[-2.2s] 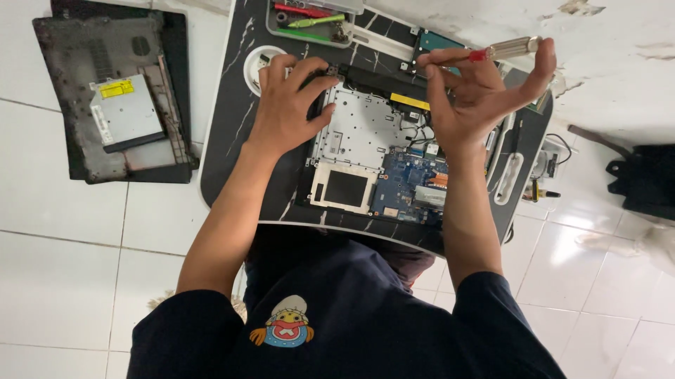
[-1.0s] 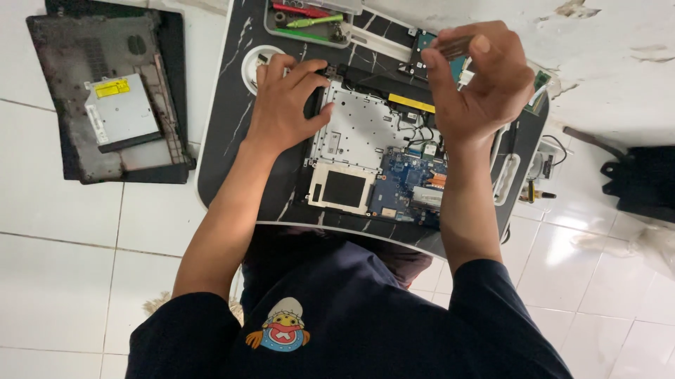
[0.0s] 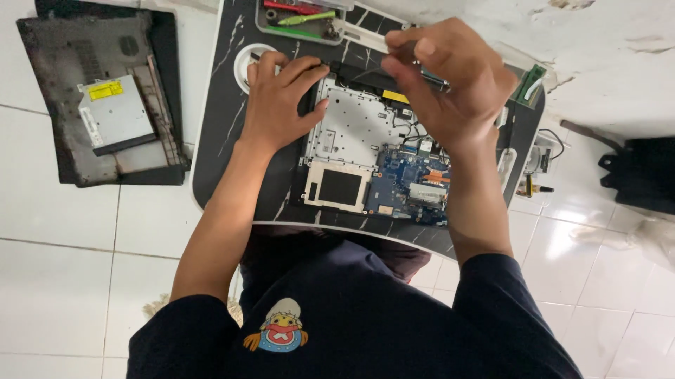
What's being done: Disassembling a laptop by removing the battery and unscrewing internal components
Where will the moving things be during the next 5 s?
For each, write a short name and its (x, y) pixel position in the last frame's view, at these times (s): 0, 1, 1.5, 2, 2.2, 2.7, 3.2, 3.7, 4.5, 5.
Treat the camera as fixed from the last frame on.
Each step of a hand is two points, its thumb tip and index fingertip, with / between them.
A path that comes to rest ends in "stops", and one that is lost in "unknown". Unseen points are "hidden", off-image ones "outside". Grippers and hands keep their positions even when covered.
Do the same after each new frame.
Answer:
screwdriver with clear and red handle: (397, 56) (399, 53) (410, 50) (424, 39) (420, 48) (412, 45) (415, 50) (487, 44) (585, 114) (569, 107)
left hand: (326, 98)/(326, 70) (358, 78)/(365, 71) (364, 80)/(359, 73) (363, 80)/(373, 64) (364, 77)/(367, 68) (365, 76)/(361, 69) (369, 79)/(358, 75) (332, 84)/(343, 62) (268, 67)/(274, 57) (248, 58)/(245, 45)
right hand: (386, 57)/(419, 52) (411, 50)/(432, 37) (421, 30)/(443, 23) (400, 46)/(416, 35) (401, 51)/(414, 14) (378, 66)/(406, 32) (379, 55)/(394, 50) (427, 56)/(457, 36) (553, 123)/(562, 118) (548, 128)/(555, 119)

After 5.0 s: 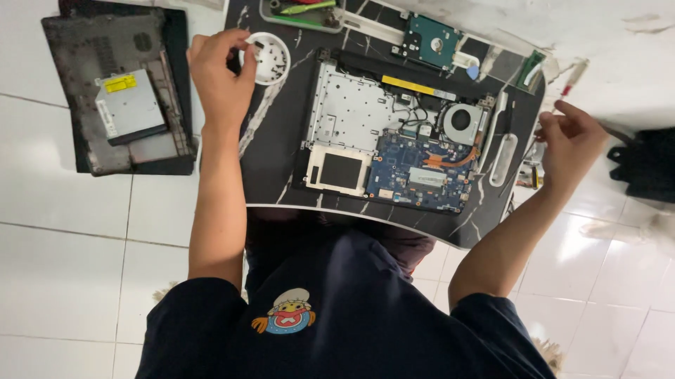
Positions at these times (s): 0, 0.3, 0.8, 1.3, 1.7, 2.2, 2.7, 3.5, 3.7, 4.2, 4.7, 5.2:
screwdriver with clear and red handle: (566, 91) (524, 93) (533, 89) stops
long black laptop battery with yellow label: (409, 79) (409, 79) (418, 79) (416, 78) (414, 79) (414, 80) (414, 79) (412, 81) (414, 79) (418, 78) (440, 67) (455, 88)
left hand: (251, 46)/(248, 33) (316, 70)/(314, 59) (358, 69)/(366, 48) (355, 66)/(366, 48) (355, 62)/(367, 50) (357, 62)/(369, 49) (354, 62)/(364, 51) (355, 65)/(358, 53) (348, 61)/(362, 48) (360, 62)/(369, 47) (377, 45)/(386, 41) (391, 67)/(398, 37)
right hand: (546, 112)/(553, 103) (513, 119)/(519, 106) (485, 108)/(492, 97) (472, 96)/(473, 78) (471, 97)/(472, 82) (470, 99)/(473, 79) (475, 99)/(473, 83) (465, 103)/(465, 86) (470, 101)/(471, 84) (475, 96)/(476, 81) (514, 90)/(499, 86) (571, 118)/(535, 116)

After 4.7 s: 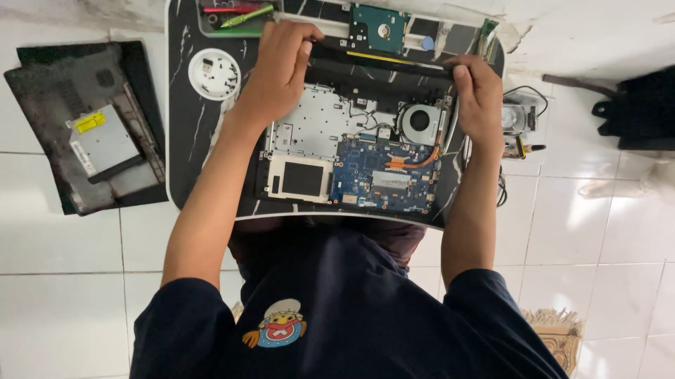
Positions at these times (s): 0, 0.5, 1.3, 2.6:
long black laptop battery with yellow label: (382, 56) (392, 75) (390, 100) (87, 94)
left hand: (308, 46)/(320, 39) (307, 67)/(313, 35) (301, 100)/(302, 68) (70, 73)/(69, 72)
right hand: (460, 66)/(448, 64) (515, 85)/(485, 88) (515, 129)/(490, 108) (481, 123)/(478, 118)

